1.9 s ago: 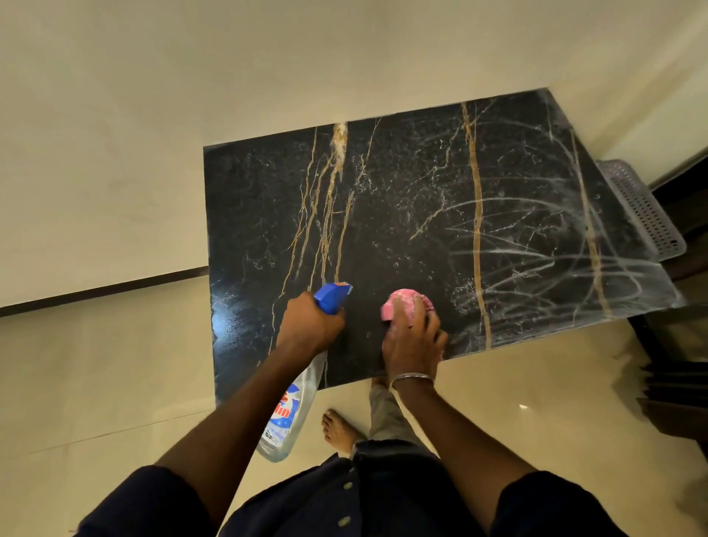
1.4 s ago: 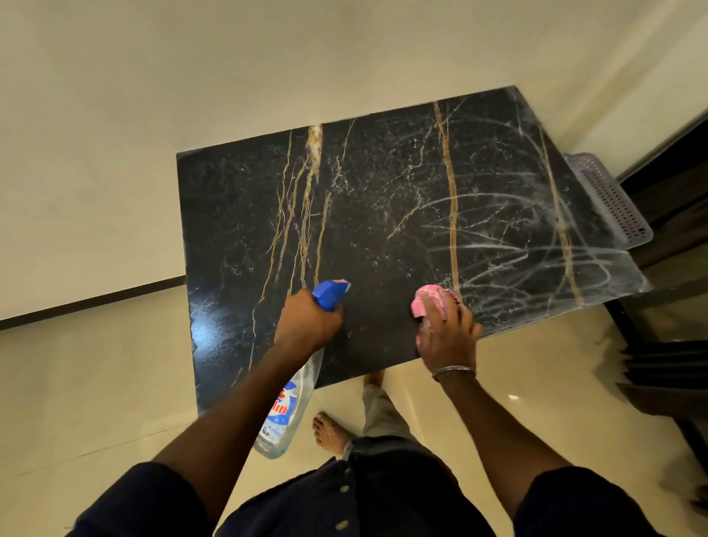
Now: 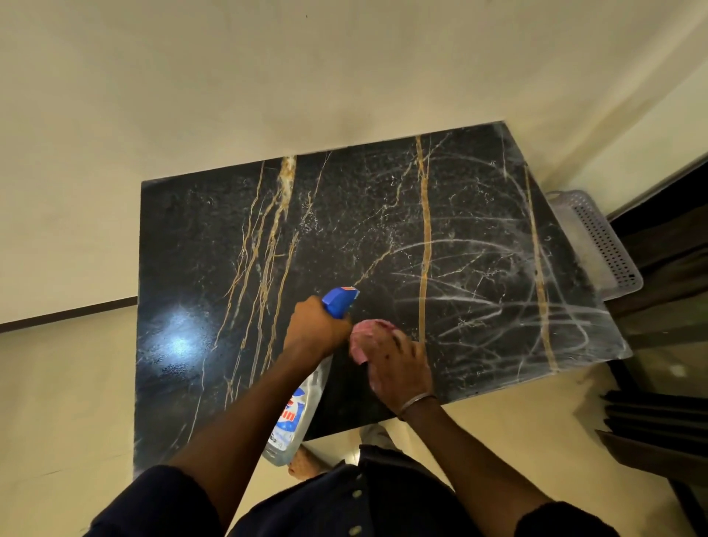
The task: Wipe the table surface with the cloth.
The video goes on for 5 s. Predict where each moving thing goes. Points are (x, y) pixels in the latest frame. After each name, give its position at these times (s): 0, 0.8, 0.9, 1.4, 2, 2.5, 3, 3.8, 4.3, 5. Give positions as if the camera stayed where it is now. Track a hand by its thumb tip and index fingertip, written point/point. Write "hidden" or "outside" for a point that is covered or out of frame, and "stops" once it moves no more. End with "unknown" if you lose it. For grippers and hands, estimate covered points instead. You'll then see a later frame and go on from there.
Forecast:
clear spray bottle with blue nozzle: (306, 392) (298, 383) (297, 380) (308, 368) (312, 363) (307, 352) (293, 349) (264, 313) (263, 307) (257, 299)
pink checked cloth: (373, 338) (380, 313) (407, 294) (360, 313) (365, 298) (420, 262) (357, 257) (335, 241) (327, 220) (352, 194)
left hand: (345, 320)/(333, 308) (332, 310)/(321, 301) (331, 306)/(319, 298) (340, 294)/(330, 289) (342, 291)/(331, 285) (334, 281)/(324, 275) (318, 278)/(307, 275) (294, 248)/(287, 247) (292, 243)/(284, 242) (283, 237)/(274, 237)
right hand: (373, 373)/(364, 337) (377, 346)/(371, 313) (399, 325)/(398, 296) (361, 348)/(350, 315) (360, 336)/(357, 299) (406, 291)/(414, 265) (355, 282)/(352, 258) (330, 266)/(329, 242) (317, 246)/(322, 221) (339, 213)/(350, 191)

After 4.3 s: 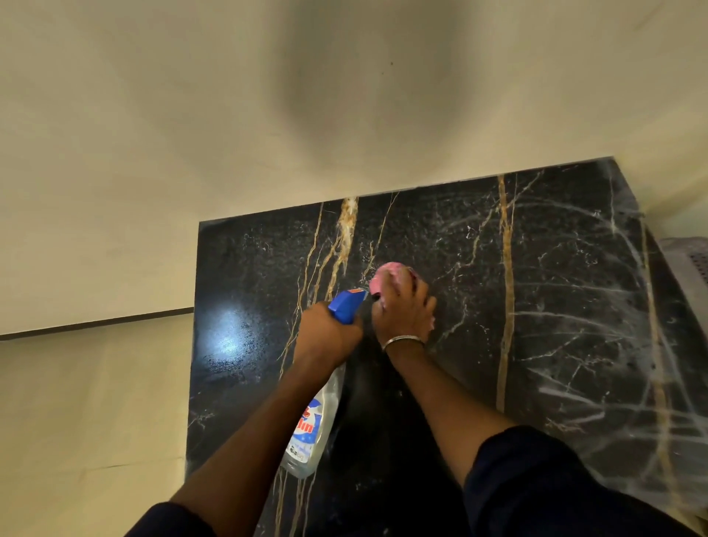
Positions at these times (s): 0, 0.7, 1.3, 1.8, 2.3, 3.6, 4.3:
clear spray bottle with blue nozzle: (321, 399) (314, 384) (329, 338) (358, 341) (363, 351) (365, 322) (409, 318)
pink checked cloth: (392, 280) (421, 250) (446, 224) (450, 243) (454, 268) (395, 223) (461, 204)
left hand: (356, 321)/(346, 317) (345, 310)/(334, 307) (359, 271)/(348, 269) (407, 269)/(393, 268) (411, 275)/(399, 274) (393, 246)/(379, 244) (428, 241)/(416, 242)
right hand: (379, 309)/(385, 280) (405, 271)/(419, 245) (442, 228)/(446, 208) unknown

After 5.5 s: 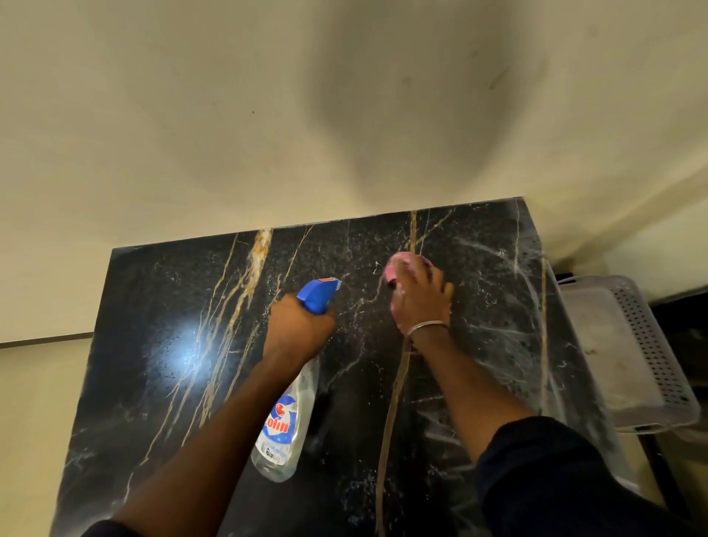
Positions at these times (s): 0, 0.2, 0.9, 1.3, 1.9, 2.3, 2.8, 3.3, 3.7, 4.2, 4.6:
clear spray bottle with blue nozzle: (298, 394) (303, 402) (311, 432) (317, 452) (301, 461) (276, 481) (290, 496) (295, 501) (288, 510) (289, 524) outside
pink checked cloth: (407, 269) (449, 270) (432, 293) (393, 314) (461, 320) (360, 363) (471, 351) (405, 391) (466, 388) (425, 418) (454, 431)
left hand: (327, 311)/(318, 312) (332, 317)/(325, 317) (340, 340)/(331, 344) (345, 357)/(339, 360) (338, 365)/(328, 364) (316, 385)/(307, 382) (331, 401)/(320, 396) (341, 406)/(327, 396) (332, 415)/(322, 408) (343, 430)/(332, 421) (350, 457)/(340, 444)
right hand: (397, 296)/(398, 267) (437, 292)/(444, 262) (420, 316)/(424, 286) (380, 349)/(384, 315) (445, 346)/(454, 312) (350, 399)/(350, 361) (453, 377)/(464, 344) (395, 429)/(395, 389) (446, 421)/(457, 385) (415, 454)/(417, 411) (440, 465)/(448, 425)

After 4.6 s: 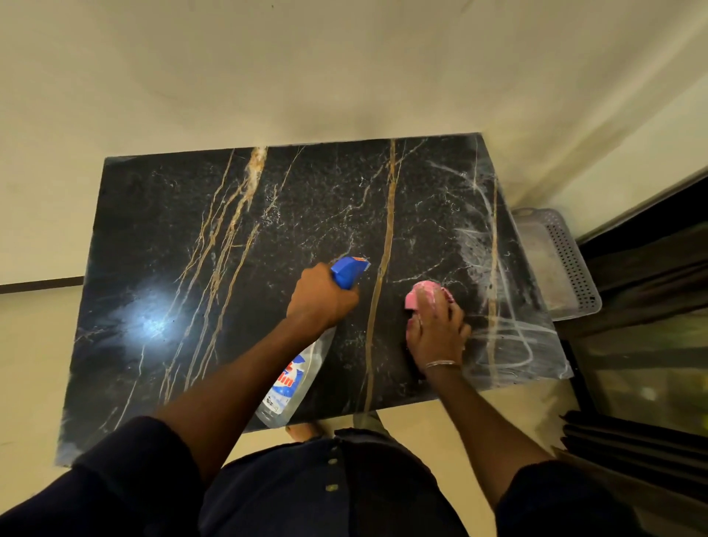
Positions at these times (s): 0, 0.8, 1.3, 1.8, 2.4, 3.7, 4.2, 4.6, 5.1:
clear spray bottle with blue nozzle: (305, 355) (337, 382) (380, 383) (394, 385) (370, 358) (339, 287) (344, 273) (342, 264) (343, 254)
pink checked cloth: (427, 297) (419, 335) (473, 352) (418, 351) (457, 300) (458, 239) (391, 219) (456, 196) (405, 176)
left hand: (352, 292)/(343, 285) (378, 310)/(370, 310) (417, 315)/(409, 313) (428, 314)/(418, 315) (405, 284)/(395, 286) (374, 231)/(365, 226) (382, 216)/(368, 213) (375, 211)/(365, 203) (374, 203)/(365, 197)
right hand: (416, 322)/(422, 295) (406, 368)/(413, 330) (469, 383)/(464, 350) (417, 385)/(413, 353) (443, 328)/(450, 298) (449, 253)/(454, 229) (378, 245)/(378, 220) (445, 206)/(454, 187) (404, 193)/(402, 171)

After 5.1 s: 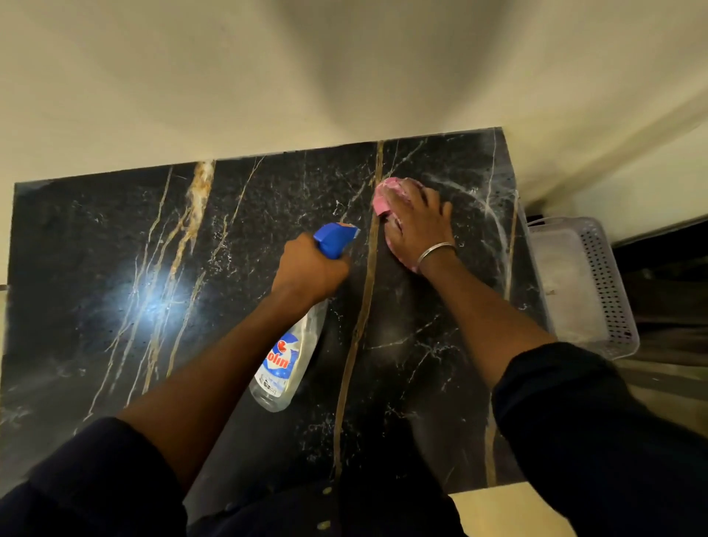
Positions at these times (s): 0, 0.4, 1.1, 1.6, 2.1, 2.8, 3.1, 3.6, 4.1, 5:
clear spray bottle with blue nozzle: (300, 331) (293, 319) (322, 369) (409, 356) (391, 320) (386, 328) (393, 342) (416, 365) (417, 381) (426, 425)
pink checked cloth: (394, 199) (449, 174) (469, 278) (466, 231) (492, 145) (501, 146) (442, 198) (509, 204) (518, 234) (537, 281)
left hand: (343, 259)/(332, 246) (334, 243)/(325, 238) (382, 281)/(365, 277) (461, 263)/(439, 257) (414, 234)/(404, 233) (408, 235)/(400, 230) (416, 247)/(408, 245) (440, 264)/(436, 265) (447, 281)/(439, 279) (462, 324)/(447, 323)
right hand: (391, 223)/(390, 191) (441, 184)/(450, 157) (470, 260)/(422, 255) (465, 214)/(457, 190) (487, 162)/(487, 135) (494, 163)/(501, 136) (436, 229)/(434, 196) (492, 231)/(503, 200) (506, 265)/(506, 233) (517, 312)/(528, 280)

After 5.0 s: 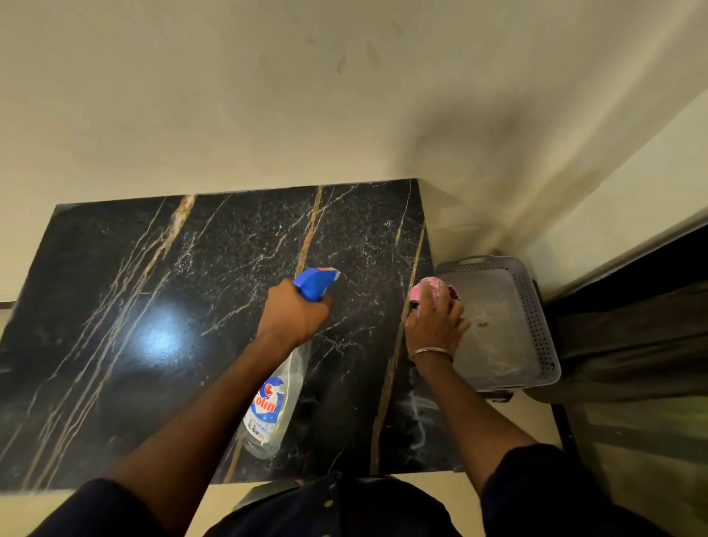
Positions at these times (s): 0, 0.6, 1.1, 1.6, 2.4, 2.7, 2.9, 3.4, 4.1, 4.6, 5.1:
clear spray bottle with blue nozzle: (285, 375) (284, 387) (281, 407) (273, 432) (260, 472) (267, 497) (267, 504) (267, 522) (275, 440) (289, 422) (282, 439)
pink checked cloth: (431, 293) (439, 327) (387, 350) (399, 372) (408, 439) (423, 472) (431, 477) (452, 492) (431, 335) (428, 342) (440, 424)
left hand: (323, 299)/(315, 299) (327, 311)/(320, 313) (329, 334)/(321, 330) (328, 359)/(320, 357) (323, 398)/(317, 389) (352, 440)/(348, 417) unknown
right hand: (415, 319)/(426, 294) (426, 349)/(434, 321) (376, 383)/(381, 350) (380, 401)/(393, 368) (392, 474)/(399, 432) (430, 467)/(428, 443) unknown

